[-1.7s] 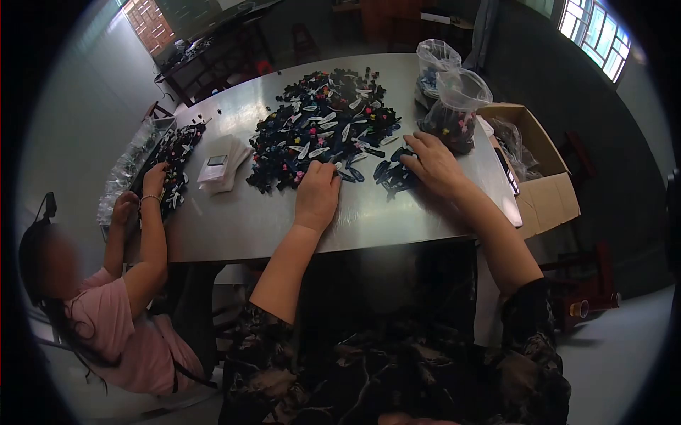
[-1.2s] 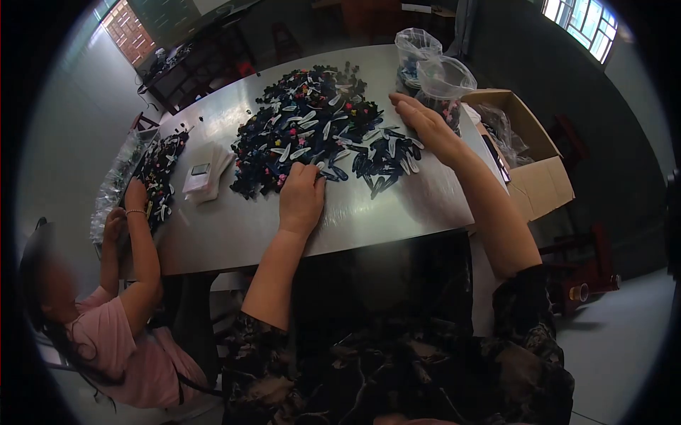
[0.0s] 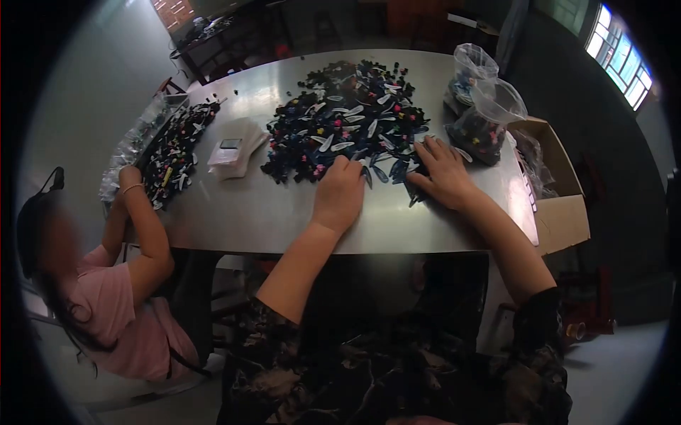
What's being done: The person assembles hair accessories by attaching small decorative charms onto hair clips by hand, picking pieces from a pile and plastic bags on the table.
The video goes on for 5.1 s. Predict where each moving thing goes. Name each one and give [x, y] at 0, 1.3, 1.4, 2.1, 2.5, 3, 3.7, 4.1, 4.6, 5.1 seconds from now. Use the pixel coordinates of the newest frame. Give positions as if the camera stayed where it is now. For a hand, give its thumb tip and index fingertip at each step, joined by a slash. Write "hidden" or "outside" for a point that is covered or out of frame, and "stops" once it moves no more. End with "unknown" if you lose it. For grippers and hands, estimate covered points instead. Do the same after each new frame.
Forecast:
small bunch of dark blue snap hair clips: [419, 166] [430, 171] [430, 171] [430, 171] [430, 171] [453, 154] stops
left hand: [365, 179]/[362, 171] [361, 178]/[357, 171] [362, 177]/[358, 171] [365, 175]/[360, 169] [366, 176]/[360, 167] [405, 198]/[402, 158] unknown
right hand: [412, 178]/[420, 144] [401, 127]/[402, 115] [393, 135]/[391, 125] [421, 139]/[419, 123] [406, 139]/[399, 134] [415, 168]/[417, 143] [396, 136]/[401, 133] [405, 155]/[406, 148] [398, 166]/[391, 157] [391, 148]/[390, 141]

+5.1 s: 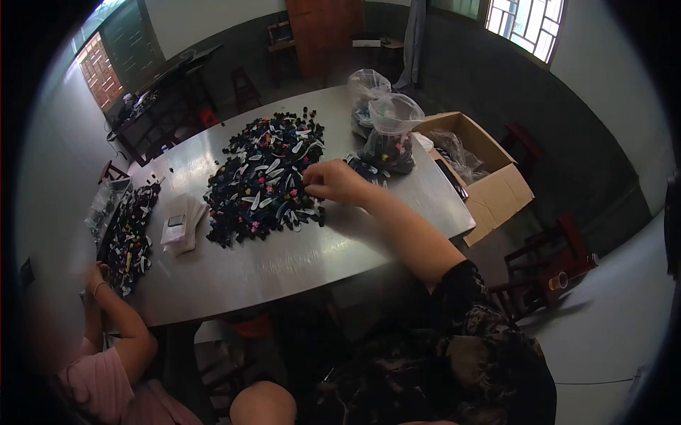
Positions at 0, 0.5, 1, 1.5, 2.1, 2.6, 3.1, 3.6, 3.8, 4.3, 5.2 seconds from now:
clear plastic bag of dark and colorful clips: [392, 135] [392, 135] [392, 135] [392, 135] [392, 135] [392, 135] [392, 135] [387, 140] [384, 141] [376, 144] [376, 144]
right hand: [308, 190]/[307, 183] [323, 206]/[320, 201] [311, 209]/[309, 203] [306, 203]/[300, 197] [364, 141]/[366, 136] [324, 220]/[323, 215] [351, 163]/[356, 160] [402, 127]/[392, 113] [397, 125]/[388, 112] [322, 195]/[323, 188] [380, 125]/[383, 117]

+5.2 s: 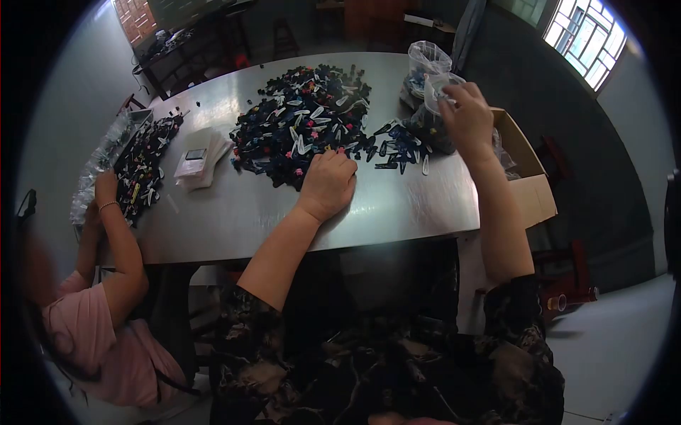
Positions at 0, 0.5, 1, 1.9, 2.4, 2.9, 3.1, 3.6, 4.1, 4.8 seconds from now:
left hand: [351, 175]/[351, 173] [338, 166]/[341, 158] [357, 181]/[351, 175] [323, 158]/[325, 154] [321, 212]/[314, 207] [332, 201]/[323, 200] [332, 202]/[324, 200] [331, 202]/[321, 200] [324, 196]/[320, 189] [324, 197]/[322, 189]
right hand: [442, 98]/[446, 91] [362, 161]/[361, 153] [450, 89]/[456, 86] [356, 179]/[351, 171] [353, 180]/[349, 171] [470, 87]/[467, 79] [459, 77]/[457, 71] [450, 106]/[455, 99] [350, 167]/[346, 162] [392, 137]/[390, 128]

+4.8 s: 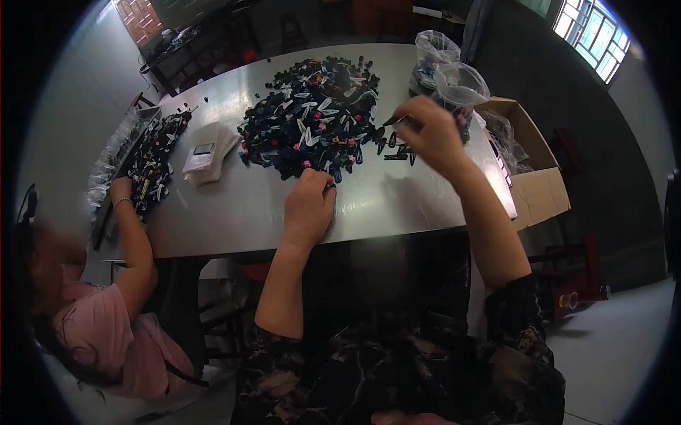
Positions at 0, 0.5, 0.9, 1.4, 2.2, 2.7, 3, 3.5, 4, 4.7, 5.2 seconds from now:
left hand: [332, 189]/[330, 181] [338, 190]/[332, 186] [319, 184]/[315, 179] [322, 179]/[318, 167] [309, 186]/[308, 174] [314, 186]/[314, 170] [321, 183]/[319, 176] [320, 180]/[314, 171] [318, 179]/[314, 171] [320, 181]/[320, 173] [324, 182]/[323, 175]
right hand: [399, 128]/[398, 118] [358, 170]/[358, 166] [345, 183]/[343, 182] [358, 169]/[357, 161] [340, 172]/[333, 166] [339, 173]/[335, 168] [345, 171]/[343, 161] [481, 76]/[482, 69] [404, 119]/[405, 116] [354, 174]/[352, 166] [472, 76]/[475, 69]

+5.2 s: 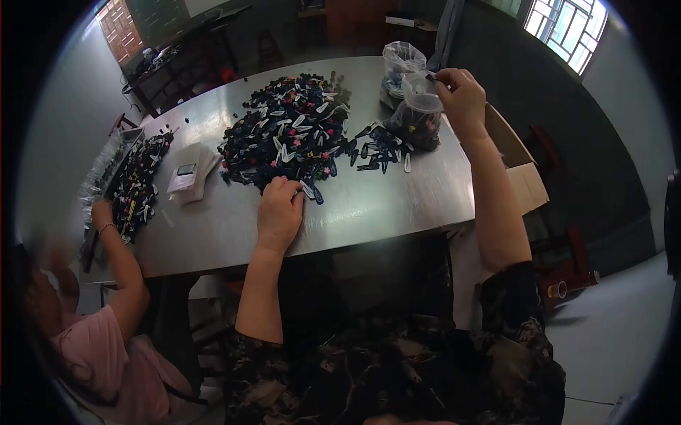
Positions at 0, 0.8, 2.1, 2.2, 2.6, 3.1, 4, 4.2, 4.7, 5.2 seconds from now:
left hand: [300, 195]/[299, 188] [270, 181]/[273, 179] [271, 182]/[274, 178] [267, 184]/[271, 181] [264, 183]/[269, 181] [270, 183]/[273, 182] [272, 186]/[275, 184] [274, 185]/[277, 183] [270, 184]/[275, 183] [301, 197]/[299, 184]
right hand: [436, 83]/[438, 76] [329, 177]/[330, 172] [393, 108]/[393, 102] [347, 156]/[343, 147] [295, 189]/[289, 186] [296, 195]/[293, 195] [435, 82]/[435, 74] [431, 85]/[434, 80] [335, 166]/[332, 160] [324, 179]/[321, 172]

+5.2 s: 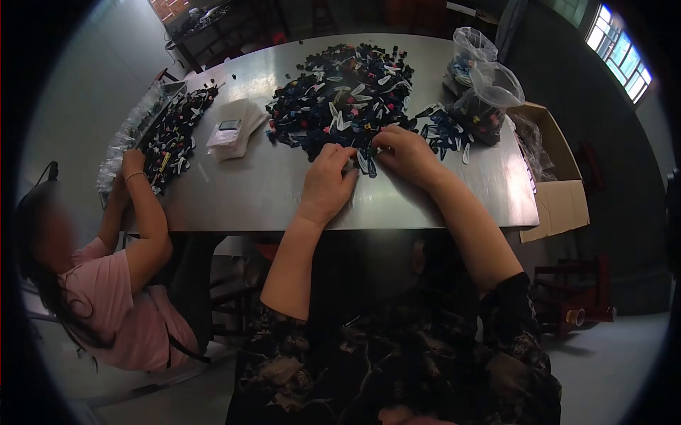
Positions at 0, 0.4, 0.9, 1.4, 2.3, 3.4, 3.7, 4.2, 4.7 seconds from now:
left hand: [353, 169]/[354, 155] [349, 164]/[351, 155] [361, 169]/[356, 147] [355, 164]/[354, 155] [324, 153]/[322, 149] [346, 165]/[342, 160] stops
right hand: [380, 155]/[377, 147] [376, 159]/[371, 150] [368, 158]/[363, 148] [421, 107]/[423, 100] [376, 158]/[377, 153] [412, 126]/[413, 118] [495, 62]/[501, 66] [481, 84]/[485, 84] [478, 75]/[481, 72]

